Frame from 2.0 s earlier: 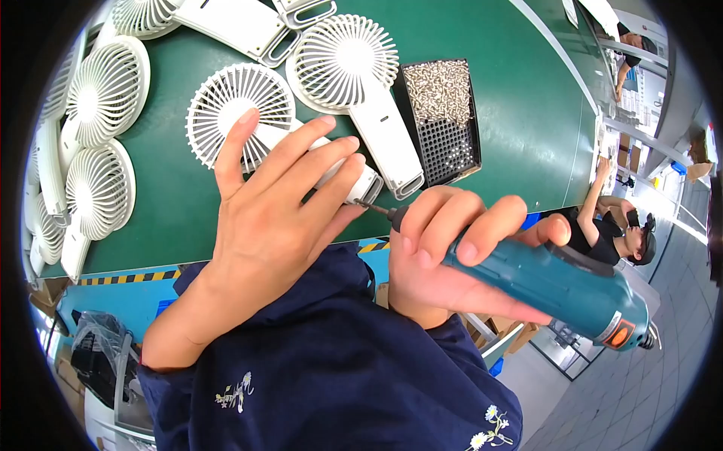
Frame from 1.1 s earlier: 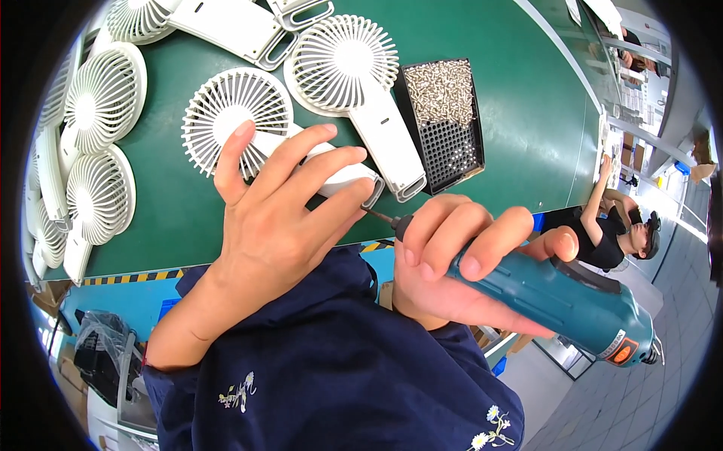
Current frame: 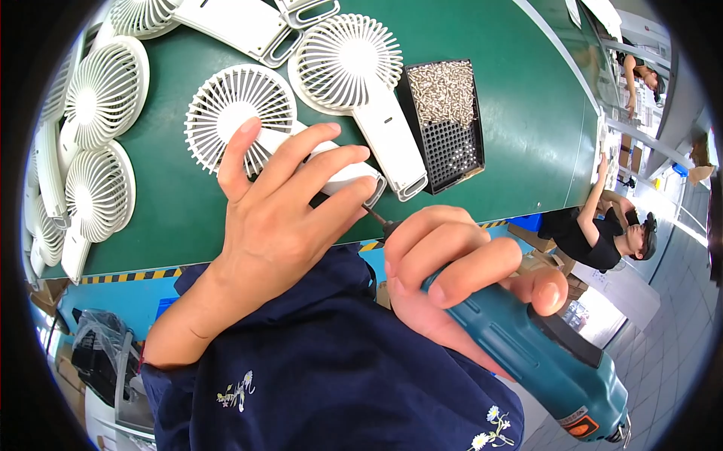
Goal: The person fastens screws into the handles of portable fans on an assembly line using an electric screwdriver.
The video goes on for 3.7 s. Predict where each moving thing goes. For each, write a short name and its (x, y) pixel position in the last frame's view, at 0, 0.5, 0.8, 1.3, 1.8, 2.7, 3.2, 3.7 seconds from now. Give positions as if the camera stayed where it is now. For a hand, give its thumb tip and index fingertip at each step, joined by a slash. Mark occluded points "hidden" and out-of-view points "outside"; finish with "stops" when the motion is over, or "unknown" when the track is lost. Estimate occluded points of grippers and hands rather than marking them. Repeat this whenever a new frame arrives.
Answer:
teal electric screwdriver: (517, 336) (510, 344) (513, 342) (406, 188) (149, 244) (132, 221) (138, 203) (545, 196)
white handheld fan: (271, 135) (275, 136) (272, 137) (263, 140) (286, 140) (549, 138) (584, 124) (588, 130)
white handheld fan: (366, 105) (366, 105) (366, 105) (366, 105) (363, 103) (572, 161) (595, 151) (588, 152)
right hand: (505, 335)/(562, 295) (474, 337)/(534, 299) (500, 343)/(539, 292) (391, 317)/(368, 199) (307, 205)/(348, 152) (535, 158)/(550, 164) (579, 125)/(592, 140) (383, 306)/(403, 254)

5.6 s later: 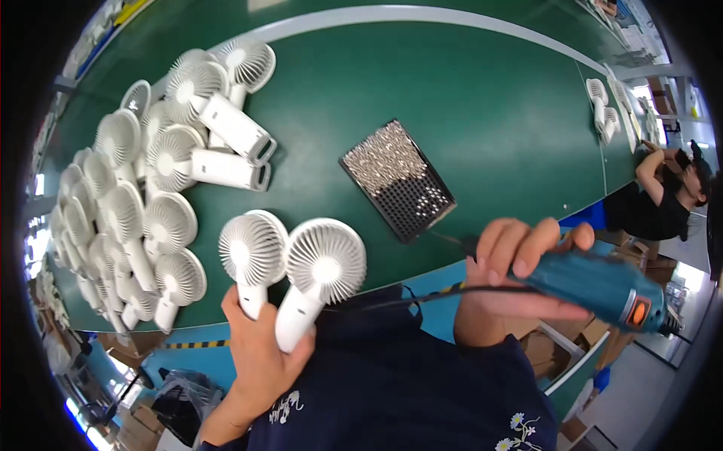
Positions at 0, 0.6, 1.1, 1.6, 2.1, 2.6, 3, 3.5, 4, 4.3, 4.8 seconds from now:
teal electric screwdriver: (571, 280) (573, 209) (579, 210) (591, 247) (555, 238) (558, 254) (557, 256) (557, 252) (528, 297) (489, 323) (494, 326)
white handheld fan: (252, 268) (252, 235) (260, 232) (260, 232) (263, 237) (268, 233) stops
white handheld fan: (314, 282) (317, 234) (315, 203) (315, 203) (325, 211) (326, 200) (326, 200) (326, 200) (326, 200) (329, 203) (334, 203)
left hand: (305, 333)/(277, 303) (321, 317)/(327, 273) (424, 242)/(427, 177) (401, 280)/(415, 221) (338, 292)/(341, 246) (374, 271)/(380, 242) (395, 255)/(394, 242) (392, 262)/(390, 250) (367, 285)/(374, 252) (350, 281)/(358, 246) (355, 280)/(359, 248)
right hand: (592, 323)/(586, 229) (598, 261)/(587, 160) (606, 218)/(581, 163) (615, 280)/(599, 189) (587, 287)/(569, 176) (598, 302)/(582, 198) (606, 298)/(582, 195) (604, 285)/(581, 187) (573, 334)/(544, 244) (516, 364)/(491, 275) (529, 381)/(510, 270)

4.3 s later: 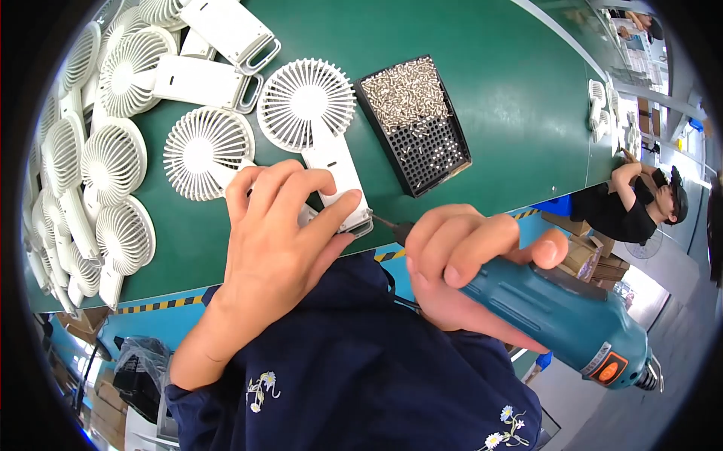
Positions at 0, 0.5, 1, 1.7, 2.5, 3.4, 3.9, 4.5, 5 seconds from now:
teal electric screwdriver: (537, 302) (533, 304) (548, 282) (544, 301) (534, 302) (545, 298) (535, 297) (550, 305) (558, 300)
left hand: (333, 240)/(351, 197) (339, 240)/(354, 200) (355, 242)/(353, 230) (351, 236)/(365, 202) (349, 231)/(361, 210) (354, 229)/(365, 205) (351, 228)/(363, 209) (363, 242)/(378, 211) (359, 243)/(359, 232)
right hand: (553, 344)/(556, 251) (556, 360)/(571, 246) (587, 330)/(588, 221) (575, 354)/(594, 244) (562, 369)/(579, 237) (568, 365)/(592, 231) (552, 362)/(558, 234) (584, 360)/(598, 238) (591, 345)/(615, 246)

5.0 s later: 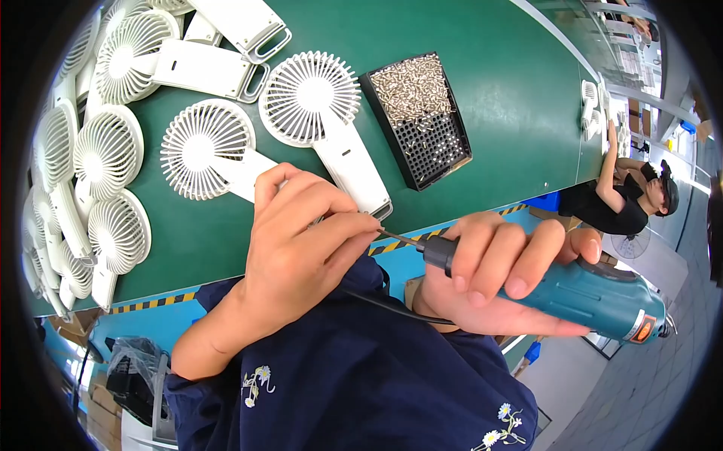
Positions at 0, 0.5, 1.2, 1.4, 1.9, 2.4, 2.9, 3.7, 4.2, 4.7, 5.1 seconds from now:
teal electric screwdriver: (559, 288) (559, 276) (529, 309) (520, 315) (558, 289) (555, 205) (574, 250) (543, 296) (529, 277) (565, 275) (575, 192)
white handheld fan: (235, 170) (235, 170) (234, 169) (233, 171) (235, 173) (249, 179) (251, 180) (256, 180) stops
left hand: (362, 236)/(365, 224) (364, 238)/(369, 228) (351, 226)/(369, 179) (353, 228)/(373, 176) (352, 227)/(375, 175) (341, 228)/(358, 161) (373, 231)/(382, 206) (326, 246)/(337, 206) (320, 239)/(327, 203) (322, 236)/(330, 200) (326, 227)/(330, 194)
right hand: (590, 330)/(612, 237) (593, 314)/(608, 218) (548, 362)/(564, 260) (539, 356)/(542, 261) (574, 338)/(607, 237) (575, 264)/(581, 150) (611, 297)/(617, 203) (567, 346)/(571, 235) (541, 313)/(540, 207) (589, 326)/(612, 224) (587, 254)/(590, 142)

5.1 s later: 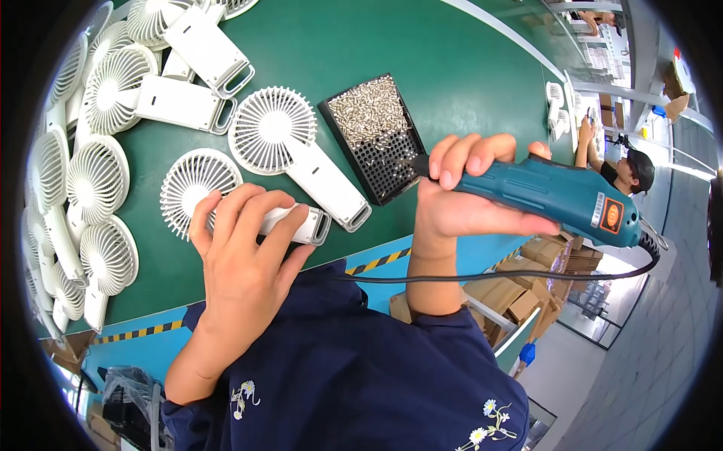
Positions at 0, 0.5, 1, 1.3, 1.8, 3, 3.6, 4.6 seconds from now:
teal electric screwdriver: (533, 189) (541, 206) (542, 217) (536, 239) (527, 255) (466, 323) (444, 346) (103, 314)
left hand: (297, 247)/(298, 215) (313, 240)/(321, 211) (323, 243)/(329, 213) (341, 256)/(340, 241) (335, 263)/(332, 257) (294, 246)/(302, 221) (293, 244)/(299, 221) (163, 295)/(167, 275)
right hand: (555, 248)/(543, 139) (557, 260)/(553, 151) (573, 262)/(569, 162) (583, 271)/(566, 186) (579, 277)/(550, 188) (484, 333)/(462, 271) (441, 345)/(430, 297) (266, 249)/(291, 212)

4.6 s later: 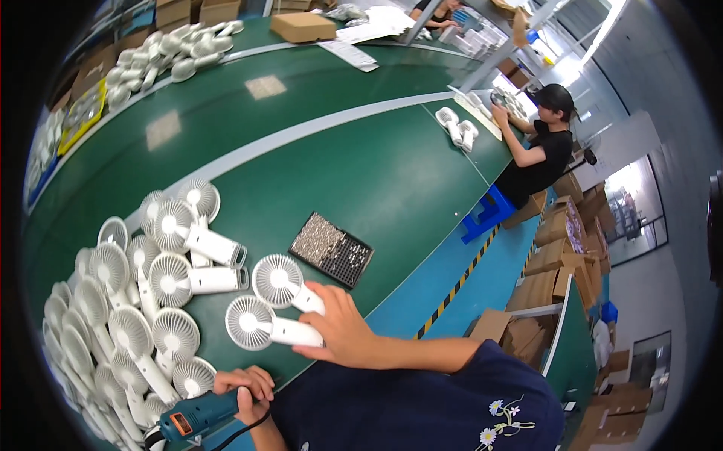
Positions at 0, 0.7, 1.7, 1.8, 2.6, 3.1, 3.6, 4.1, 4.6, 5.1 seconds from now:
teal electric screwdriver: (201, 415) hidden hidden hidden (409, 322) (456, 259) (219, 212) (326, 267) (409, 249) (480, 220)
white handheld fan: (269, 327) (412, 130) (452, 109) (452, 109) hidden hidden hidden hidden hidden hidden
white handheld fan: (291, 289) (433, 131) (468, 110) (468, 110) hidden hidden hidden hidden hidden hidden
white handheld fan: (192, 280) (192, 280) (192, 280) (192, 280) (192, 280) (192, 280) (188, 275) (250, 315) (239, 311) (248, 307)
white handheld fan: (192, 236) (192, 236) (192, 236) (192, 236) (192, 236) (192, 236) (193, 235) (281, 270) (274, 272) (275, 265)
left hand: (244, 391)/(242, 382) (209, 380)/(220, 379) (205, 377)/(214, 375) (208, 378)/(217, 376) (381, 380)/(353, 324) (231, 253)/(194, 228) (232, 276)/(196, 269) (298, 352)/(273, 324) (291, 366)/(260, 323) (319, 316)/(308, 280)
right hand: (301, 349)/(306, 319) (414, 149)/(428, 146) (425, 129)/(443, 115) (416, 141)/(429, 125) (387, 380)/(350, 323) (479, 275)/(460, 213) (219, 249)/(231, 228) (312, 311)/(312, 278) (420, 252)/(376, 248) (518, 207)/(468, 183)

